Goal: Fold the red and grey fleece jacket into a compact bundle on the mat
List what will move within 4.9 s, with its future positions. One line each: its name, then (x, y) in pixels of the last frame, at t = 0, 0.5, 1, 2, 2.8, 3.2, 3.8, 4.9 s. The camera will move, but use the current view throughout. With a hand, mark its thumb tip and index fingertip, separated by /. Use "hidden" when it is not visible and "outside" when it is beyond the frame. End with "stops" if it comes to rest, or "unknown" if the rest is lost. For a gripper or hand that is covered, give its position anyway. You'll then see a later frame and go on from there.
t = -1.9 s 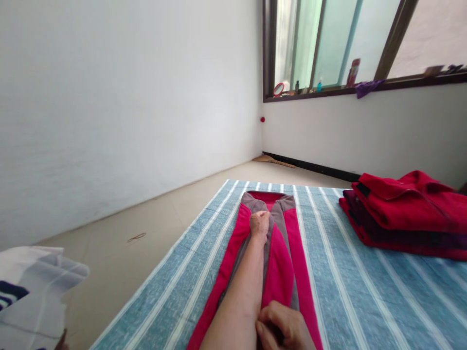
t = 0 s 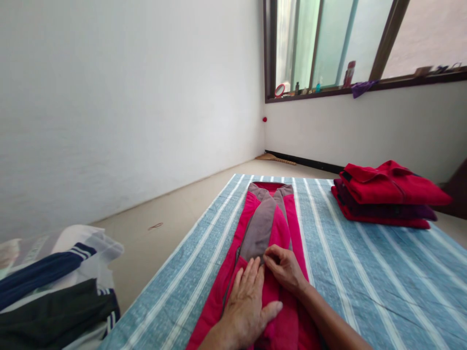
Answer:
red and grey fleece jacket: (261, 251) (261, 252) (261, 252) (261, 253) (260, 253) (261, 253) (260, 256) (260, 260)

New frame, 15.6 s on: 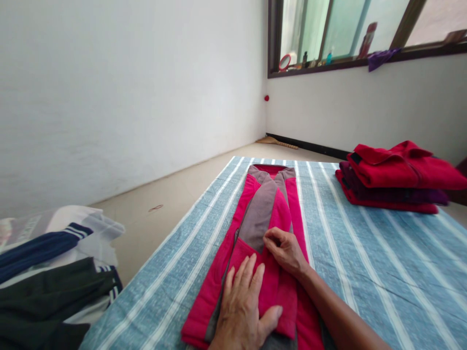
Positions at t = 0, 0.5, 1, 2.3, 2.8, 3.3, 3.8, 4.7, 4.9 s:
left hand: (266, 307)/(264, 266) (266, 305)/(264, 266) (266, 306)/(264, 266) (270, 303)/(263, 266) (258, 286)/(252, 257) (261, 284)/(254, 256) (270, 287)/(264, 255) stops

